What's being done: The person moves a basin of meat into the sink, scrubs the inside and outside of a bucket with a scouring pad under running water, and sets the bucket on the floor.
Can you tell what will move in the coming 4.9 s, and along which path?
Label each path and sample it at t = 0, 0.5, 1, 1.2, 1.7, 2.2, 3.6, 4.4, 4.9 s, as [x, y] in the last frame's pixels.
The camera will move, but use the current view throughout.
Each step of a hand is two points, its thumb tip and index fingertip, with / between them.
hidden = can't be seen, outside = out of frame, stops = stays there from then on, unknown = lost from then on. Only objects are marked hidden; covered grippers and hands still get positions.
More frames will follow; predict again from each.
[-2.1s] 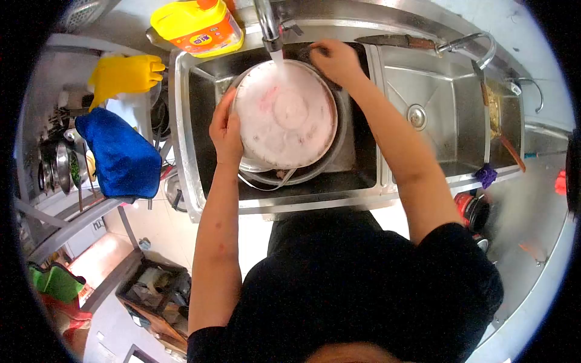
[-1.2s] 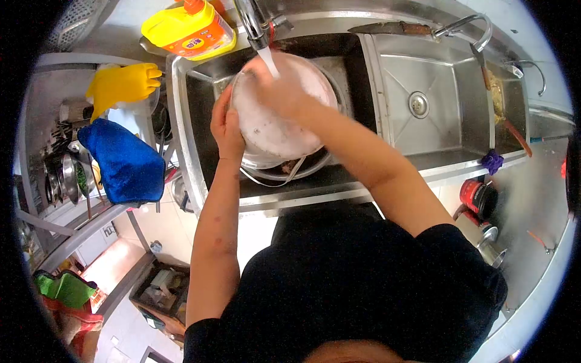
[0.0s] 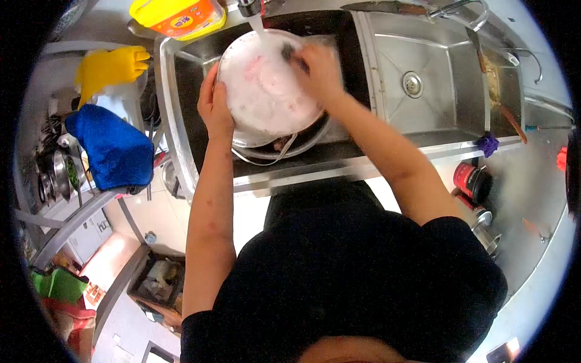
white plastic bucket with green and orange label: [271, 89] [271, 86] [272, 86] [271, 89] [272, 87] [267, 90] [186, 141] [188, 177] [179, 172]
steel wool scouring pad: [292, 55] [233, 97] [252, 119] [276, 36] [328, 29] hidden hidden hidden hidden
left hand: [220, 83]/[219, 66] [216, 81]/[218, 65] [216, 86]/[217, 68] [217, 83]/[218, 68] [216, 87]/[215, 71] [204, 119]/[195, 114] [136, 191]/[139, 180] [145, 208]/[144, 205] [157, 213]/[156, 213]
right hand: [287, 70]/[286, 59] [244, 96]/[241, 91] [261, 121]/[260, 112] [266, 51]/[267, 44] [319, 27]/[328, 23] outside [282, 97]/[269, 61] [253, 103]/[231, 88] [228, 157]/[215, 110]

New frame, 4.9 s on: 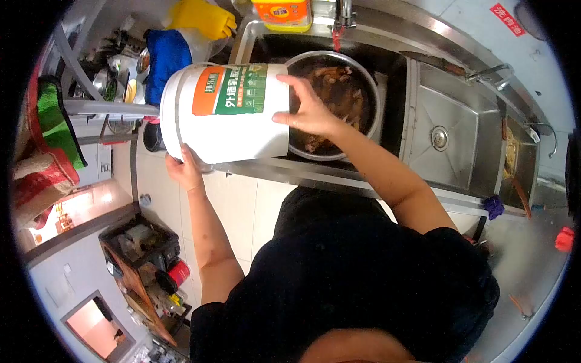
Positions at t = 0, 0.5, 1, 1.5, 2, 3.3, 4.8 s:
white plastic bucket with green and orange label: [227, 113] [228, 111] [229, 117] [232, 117] [232, 119] [224, 125] [227, 123]
steel wool scouring pad: hidden hidden hidden [366, 52] [282, 78] [252, 77] [327, 81]
left hand: [184, 144]/[181, 146] [182, 143]/[177, 147] [187, 158]/[164, 154] [189, 156]/[181, 162] [194, 153]/[186, 160] [187, 159]/[181, 161] [196, 164]/[187, 168]
right hand: [275, 116]/[280, 78] [289, 74]/[289, 73] [365, 67]/[367, 62] [375, 62]/[374, 57] [288, 103]/[285, 100] [251, 93]/[249, 81] [318, 60]/[319, 60]

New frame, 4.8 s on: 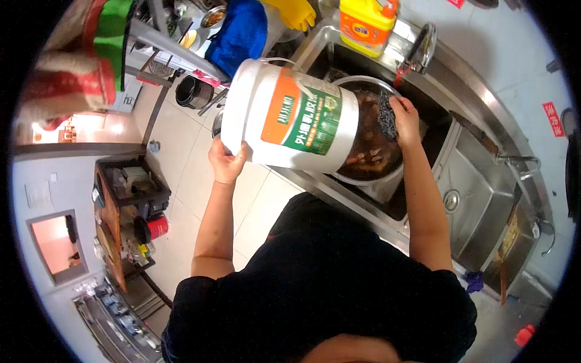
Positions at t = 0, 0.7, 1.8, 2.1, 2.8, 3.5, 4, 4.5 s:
white plastic bucket with green and orange label: [290, 118] [286, 126] [277, 111] [273, 108] [279, 81] [271, 92] stops
steel wool scouring pad: [388, 118] [266, 58] [345, 105] [332, 127] [336, 44] [350, 84] [339, 70] [324, 82]
left hand: [244, 142]/[232, 142] [254, 151]/[238, 151] [222, 134]/[216, 140] [218, 121]/[212, 129] [225, 97]/[222, 97] [213, 100]/[213, 98] [215, 98]/[216, 97] [219, 93]/[215, 96]
right hand: [389, 97]/[388, 97] [264, 59]/[268, 55] [346, 105]/[351, 95] [325, 144]/[326, 131] [337, 55]/[337, 59] [335, 58]/[335, 63] [339, 54]/[341, 54] [326, 84]/[325, 83]

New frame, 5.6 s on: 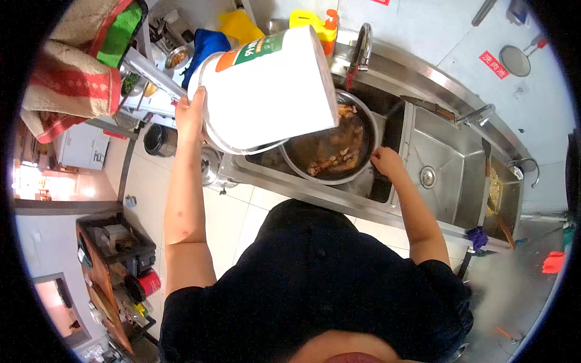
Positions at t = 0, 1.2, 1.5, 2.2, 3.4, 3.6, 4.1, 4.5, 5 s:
white plastic bucket with green and orange label: [265, 91] [273, 112] [249, 109] [468, 256] [397, 231] [397, 221] hidden hidden hidden
steel wool scouring pad: hidden [282, 83] [342, 115] [343, 131] stops
left hand: [202, 87]/[204, 96] [230, 145]/[243, 138] [215, 148]/[232, 138] [428, 227]/[434, 215] [405, 222]/[412, 211] [398, 218]/[404, 210] [419, 234]/[433, 225] [425, 238]/[436, 228] [393, 228]/[405, 212]
right hand: [372, 158]/[375, 153] [302, 120]/[303, 104] [350, 171]/[362, 150] [449, 293]/[447, 278] [391, 254]/[386, 252] [394, 245]/[389, 242] [380, 254]/[377, 254] [423, 276]/[426, 272] [472, 230]/[482, 230]

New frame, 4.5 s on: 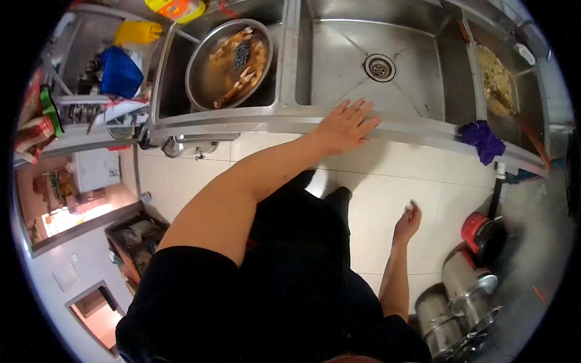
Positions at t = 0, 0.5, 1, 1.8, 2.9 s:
purple cloth: [483, 141] [479, 135] [277, 110] [139, 89] [298, 89]
left hand: [361, 138]/[373, 117] [290, 129]/[296, 102] [240, 132]/[238, 110] [156, 183]/[157, 179] [197, 87]/[200, 77]
right hand: [407, 209]/[411, 202] [469, 123]/[489, 123] [281, 138]/[269, 113] [146, 91]/[145, 86] [284, 94]/[286, 72]

